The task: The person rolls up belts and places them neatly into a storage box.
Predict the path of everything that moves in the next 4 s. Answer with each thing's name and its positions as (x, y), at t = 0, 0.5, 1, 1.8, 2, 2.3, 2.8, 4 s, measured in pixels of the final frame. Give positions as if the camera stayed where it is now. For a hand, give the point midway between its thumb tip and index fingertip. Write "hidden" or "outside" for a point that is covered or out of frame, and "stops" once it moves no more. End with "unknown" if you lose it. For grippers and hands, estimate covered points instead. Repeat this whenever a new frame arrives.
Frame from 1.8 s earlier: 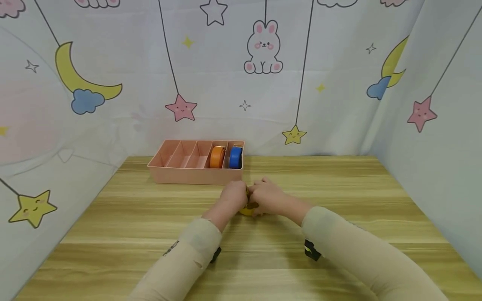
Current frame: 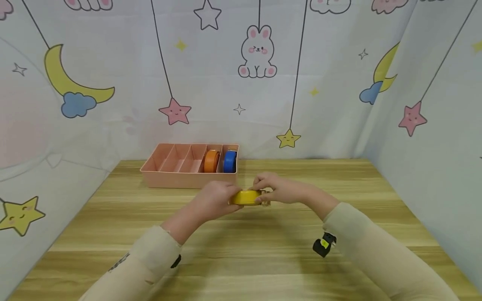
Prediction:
yellow belt with gold buckle: (247, 197) (242, 192) (235, 189) (200, 164) (194, 160) (188, 153) (191, 155) hidden
left hand: (237, 199) (234, 194) (232, 187) (193, 163) (188, 160) stops
right hand: (248, 199) (240, 190) (235, 185) (228, 177) stops

